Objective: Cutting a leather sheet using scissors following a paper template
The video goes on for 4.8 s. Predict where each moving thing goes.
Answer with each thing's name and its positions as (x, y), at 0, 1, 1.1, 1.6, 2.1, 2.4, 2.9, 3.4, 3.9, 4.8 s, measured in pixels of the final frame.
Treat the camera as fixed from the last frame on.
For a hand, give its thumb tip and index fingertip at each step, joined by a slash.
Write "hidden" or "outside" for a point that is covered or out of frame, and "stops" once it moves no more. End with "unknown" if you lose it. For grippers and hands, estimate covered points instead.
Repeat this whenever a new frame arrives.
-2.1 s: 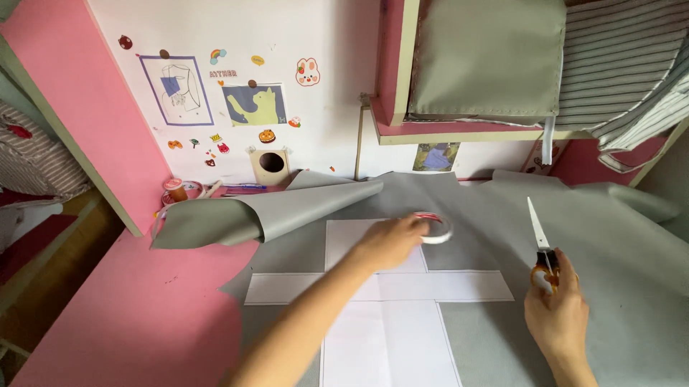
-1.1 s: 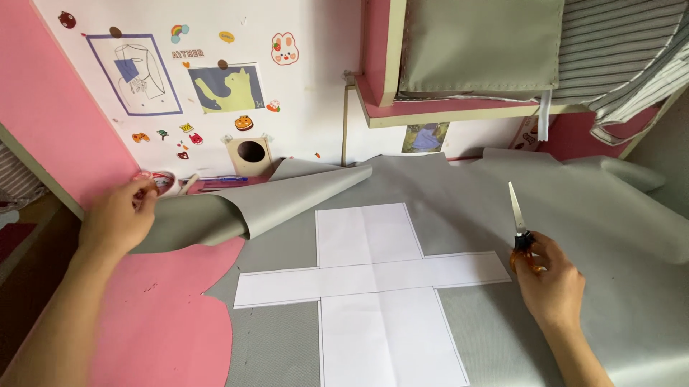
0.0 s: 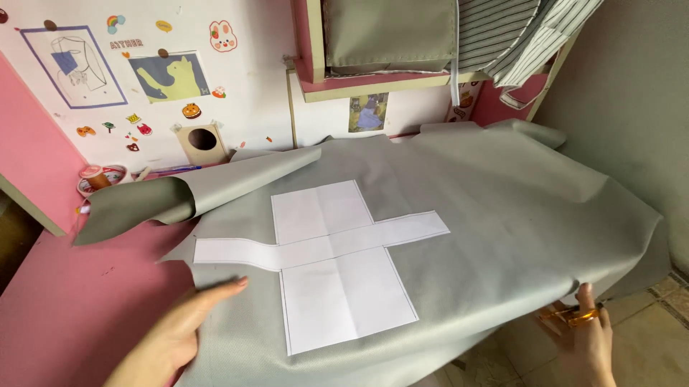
orange-handled scissors: (581, 312) (579, 152) (568, 140) (544, 138) (633, 318) (585, 358) outside (673, 382) outside outside
gray leather sheet: (409, 226) (391, 228) (385, 224) (390, 222) (412, 245) (414, 253) (406, 255) (407, 252) (411, 256) (425, 269)
cross-shaped white paper template: (332, 246) (345, 233) (348, 231) (357, 240) (415, 257) (417, 261) (419, 265) (422, 260) (423, 265) (449, 279)
left hand: (247, 285)/(248, 279) (272, 279)/(271, 275) (280, 272)/(280, 267) unknown
right hand: (585, 281)/(581, 292) (559, 163)/(569, 153) (547, 148)/(558, 143) (521, 140)/(535, 134) (606, 303)/(603, 297) (558, 342)/(553, 332) (591, 369)/(619, 369) (616, 351)/(653, 349) outside outside

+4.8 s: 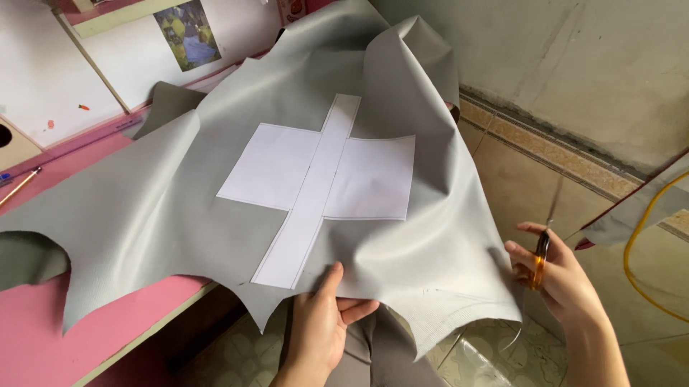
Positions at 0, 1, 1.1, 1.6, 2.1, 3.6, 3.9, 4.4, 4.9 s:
orange-handled scissors: (544, 240) (439, 372) (440, 374) (440, 348) (434, 348) (440, 328) (442, 333) (446, 293) (443, 293)
gray leather sheet: (301, 177) (321, 185) (322, 187) (324, 186) (322, 185) stops
cross-shaped white paper template: (319, 175) (349, 172) (351, 172) (351, 171) stops
left hand: (342, 259)/(351, 263) (424, 267)/(429, 274) (425, 268)/(429, 267) (426, 268)/(431, 277) (421, 272)/(426, 276) (416, 272)/(426, 295) (415, 275)/(423, 284) (416, 276)/(431, 286) (416, 279)/(422, 280)
right hand: (517, 241)/(529, 219) outside outside (421, 356)/(414, 354) (414, 353)/(409, 358) (420, 326)/(419, 344) (417, 332)/(417, 350) (433, 300)/(441, 323) (423, 289)/(426, 310)

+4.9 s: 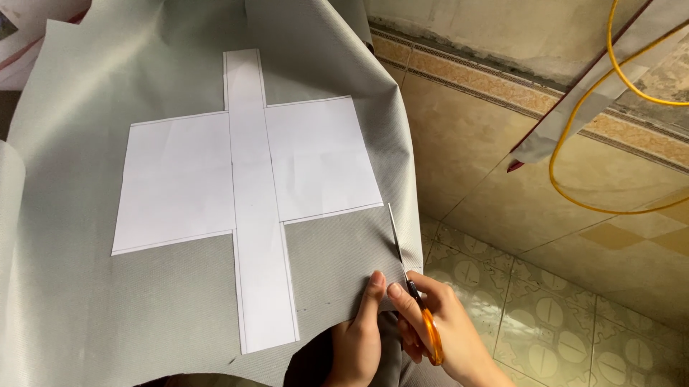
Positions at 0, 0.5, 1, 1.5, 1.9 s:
orange-handled scissors: (410, 284) (409, 287) (400, 249) (399, 247) (392, 227)
left hand: (376, 277)/(382, 270) (375, 277)/(381, 273) (376, 278)/(363, 262) stops
right hand: (387, 287)/(396, 309) (384, 289)/(402, 317) (381, 248)/(392, 280) (380, 248)/(394, 278) (370, 225)/(391, 255)

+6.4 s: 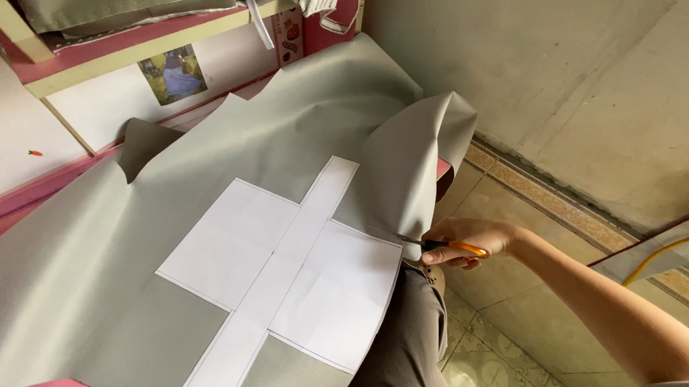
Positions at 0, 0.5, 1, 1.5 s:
orange-handled scissors: (433, 245) (425, 255) (417, 245) (397, 247)
right hand: (422, 264)/(435, 264) (422, 275)/(425, 277) (410, 258)/(428, 280) (382, 263)/(425, 267)

